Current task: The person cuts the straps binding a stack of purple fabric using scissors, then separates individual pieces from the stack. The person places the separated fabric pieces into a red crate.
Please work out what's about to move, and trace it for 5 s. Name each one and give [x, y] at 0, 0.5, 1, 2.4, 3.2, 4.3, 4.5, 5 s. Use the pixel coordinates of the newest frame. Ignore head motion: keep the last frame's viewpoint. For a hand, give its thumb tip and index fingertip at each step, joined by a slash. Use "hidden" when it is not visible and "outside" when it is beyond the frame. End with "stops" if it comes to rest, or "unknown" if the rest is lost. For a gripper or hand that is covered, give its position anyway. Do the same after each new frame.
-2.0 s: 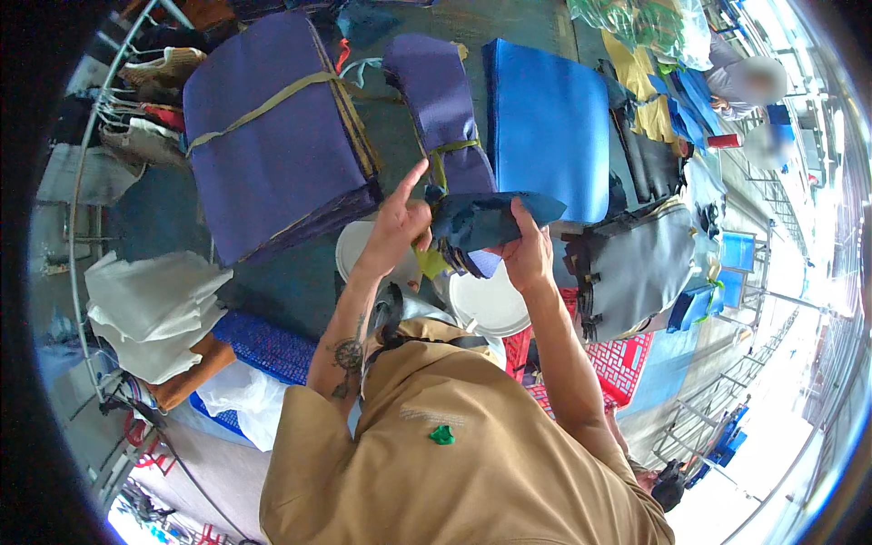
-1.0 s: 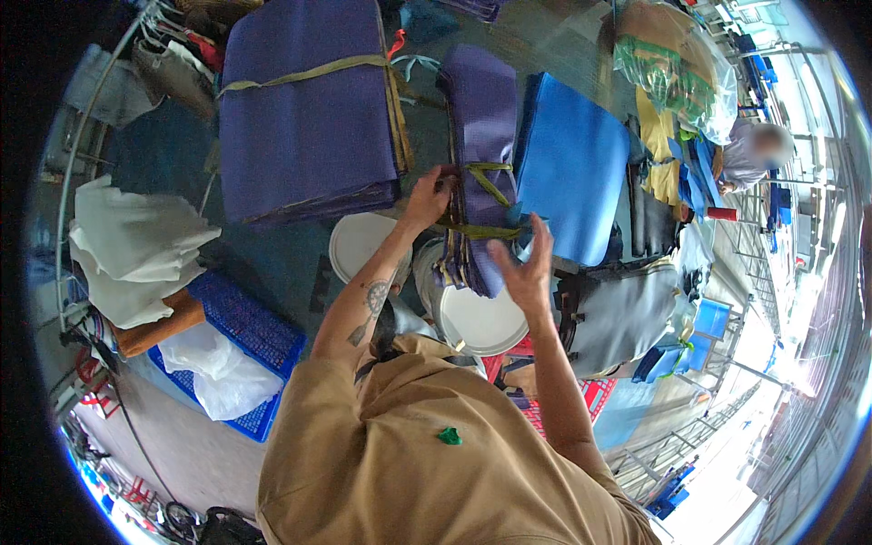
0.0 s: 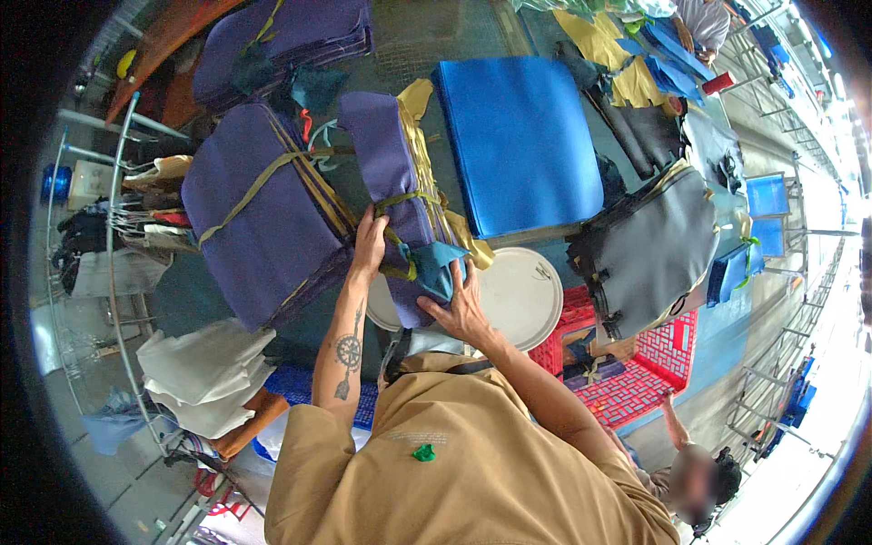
teal fabric scrap: [439, 268] [410, 272] [398, 280] [449, 280] stops
left hand: [381, 217]/[378, 200] [409, 227]/[363, 195] [395, 230]/[353, 197] [405, 192]/[395, 192] [413, 186]/[401, 183] [418, 214]/[410, 187] [407, 206]/[400, 183] [402, 203]/[403, 184]
right hand: [420, 303]/[455, 257] [396, 306]/[420, 261] [388, 311]/[407, 268] [415, 207]/[429, 206] [422, 202]/[434, 205] [479, 245]/[483, 249] [525, 292]/[520, 296] [532, 400]/[526, 403]

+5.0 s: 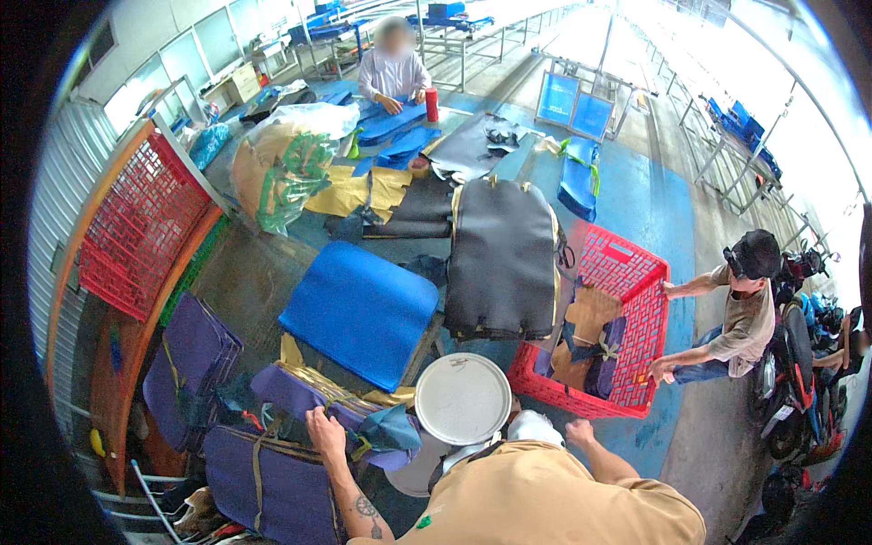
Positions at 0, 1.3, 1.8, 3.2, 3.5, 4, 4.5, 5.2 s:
narrow strapped bundle of purple fabric: [327, 406] [334, 416] [331, 418] [332, 403] [331, 404] [325, 407] [329, 416] [337, 424]
large black-handled scissors: [564, 252] [564, 252] [564, 252] [582, 198] [544, 185] [394, 306] stops
teal fabric scrap: [390, 429] [390, 429] [390, 429] [405, 422] [402, 424] [403, 429] [399, 437] [390, 450]
left hand: [338, 418]/[328, 408] [322, 416]/[314, 415] [322, 421]/[315, 422] [372, 424]/[337, 423] [370, 425]/[338, 424] [376, 425]/[338, 425] [371, 432]/[340, 450] [366, 446]/[342, 463]
right hand: [575, 423]/[575, 429] [563, 377]/[562, 382] [578, 272]/[580, 273] [590, 223]/[587, 221] [535, 227]/[531, 215] [411, 331]/[419, 321] [408, 388]/[415, 388] [403, 415]/[420, 420]

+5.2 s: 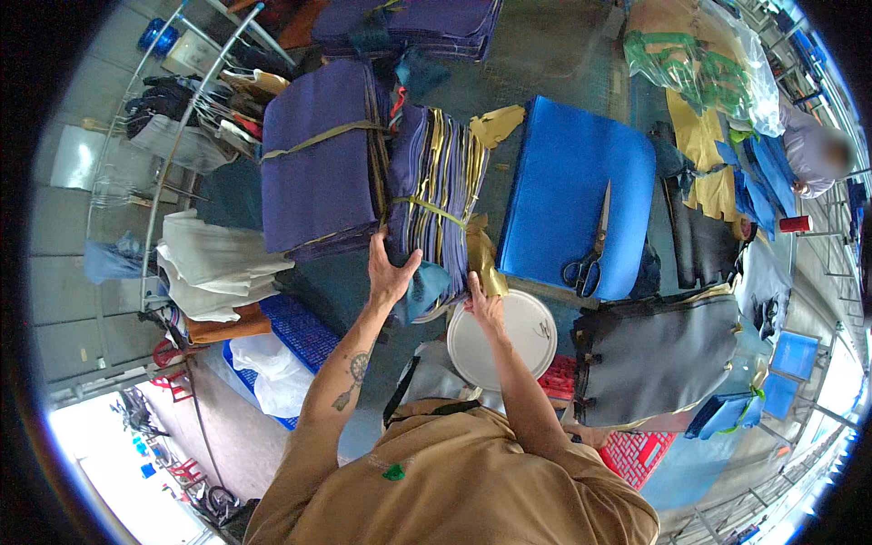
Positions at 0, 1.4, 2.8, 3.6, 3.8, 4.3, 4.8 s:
narrow strapped bundle of purple fabric: [436, 202] [435, 201] [466, 213] [462, 210] [462, 211] [459, 208] [454, 211]
teal fabric scrap: [424, 289] [421, 291] [437, 290] [424, 295] [412, 292] [443, 292] [423, 281]
left hand: [421, 252]/[389, 226] [419, 271]/[383, 222] [439, 265]/[425, 243] [420, 263]/[420, 261] [409, 255]/[410, 260] [425, 272]/[415, 253] [430, 244]/[427, 231]
right hand: [470, 274]/[468, 288] [448, 259]/[465, 257] [466, 283]/[511, 259] [461, 222]/[458, 212] [457, 215]/[453, 214] [463, 219]/[462, 214] [456, 204]/[458, 204]

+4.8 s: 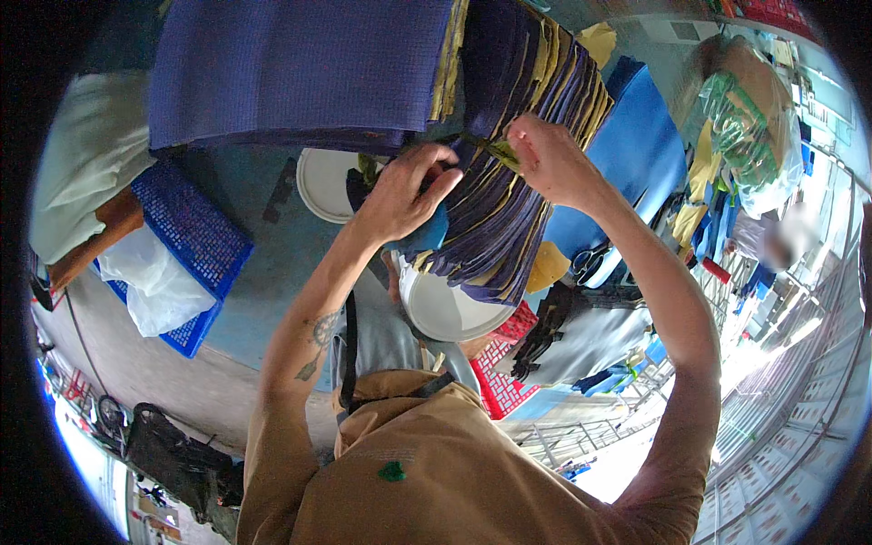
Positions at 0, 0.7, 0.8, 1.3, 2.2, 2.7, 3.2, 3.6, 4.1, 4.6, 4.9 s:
narrow strapped bundle of purple fabric: [515, 153] [518, 141] [519, 140] [517, 145] [516, 151] [526, 152] [515, 159] [516, 151] [513, 154] [498, 158] [496, 157]
teal fabric scrap: [425, 230] [465, 247] [465, 247] [465, 247] [465, 247] [455, 235] [445, 223] [381, 233] [394, 255] [377, 265] [387, 262]
left hand: [461, 185]/[454, 156] [471, 186]/[456, 162] [470, 185]/[457, 162] [472, 184]/[461, 161] [470, 183]/[463, 160] [504, 167]/[485, 163] [457, 163]/[451, 174] [466, 208]/[456, 162] [413, 203]/[414, 211] [409, 210]/[431, 207] [400, 227]/[415, 214]
right hand: [520, 143]/[519, 141] [501, 156]/[505, 153] [504, 161]/[507, 157] [511, 162]/[513, 161] [498, 160]/[509, 170] [516, 142]/[514, 163] [517, 178]/[521, 165] [483, 158]/[484, 151] [474, 159]/[482, 145] [499, 282]/[520, 265] [472, 277]/[508, 236]

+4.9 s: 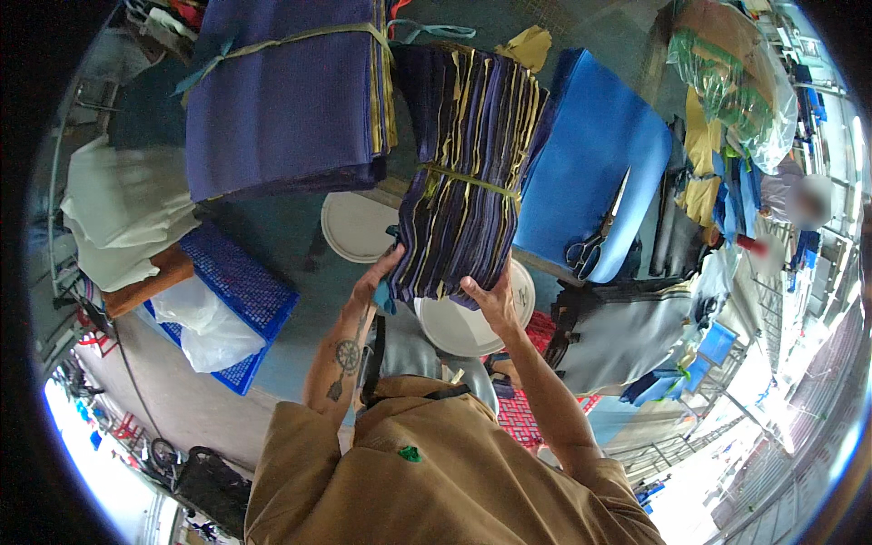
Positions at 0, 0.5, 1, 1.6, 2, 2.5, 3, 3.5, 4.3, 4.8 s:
narrow strapped bundle of purple fabric: [466, 174] [441, 146] [420, 171] [451, 155] [455, 158] [446, 157] [464, 155] [469, 158] [460, 156] [459, 156]
large black-handled scissors: [601, 232] [601, 232] [601, 232] [601, 232] [601, 232] [601, 232] [600, 226] [597, 231] [606, 246] [581, 272]
teal fabric scrap: [387, 279] [416, 306] [400, 298] [418, 294] [409, 288] [378, 282] [369, 192] stops
left hand: [396, 249]/[412, 238] [455, 275]/[395, 241] [429, 287]/[383, 246] [449, 272]/[412, 230] [437, 270]/[407, 229] [418, 278]/[385, 210] [442, 192]/[411, 133] [449, 164]/[462, 145] [440, 144]/[444, 135] [435, 149]/[434, 139]
right hand: [459, 281]/[496, 243] [446, 275]/[418, 249] [435, 266]/[418, 247] [455, 246]/[415, 230] [448, 251]/[411, 236] [561, 256]/[573, 252] [572, 250]/[588, 255] [570, 251]/[583, 254] [594, 265]/[588, 260] [548, 335]/[539, 318]

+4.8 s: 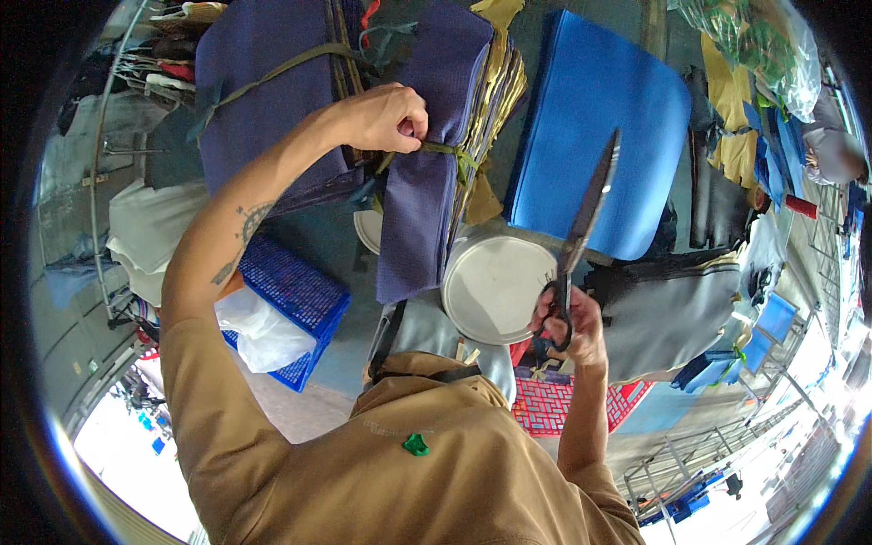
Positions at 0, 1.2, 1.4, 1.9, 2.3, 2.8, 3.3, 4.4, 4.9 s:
large black-handled scissors: [575, 252] [479, 279] [473, 289] [485, 316] [511, 336] [513, 349] [508, 352] [529, 351] [502, 361]
left hand: [413, 145]/[412, 137] [425, 142]/[418, 137] [424, 140]/[416, 135] [411, 135]/[406, 126] [406, 128]/[401, 121] [411, 129]/[409, 117] [412, 126]/[410, 115] [415, 111]/[416, 100] [415, 112]/[416, 102]
right hand: [549, 322]/[546, 304] [478, 345]/[484, 348] [470, 352]/[477, 354] [462, 350]/[467, 353] [481, 373]/[480, 370] [486, 375]/[485, 373] [480, 374]/[477, 369] [482, 370]/[483, 375] [461, 373]/[462, 374]

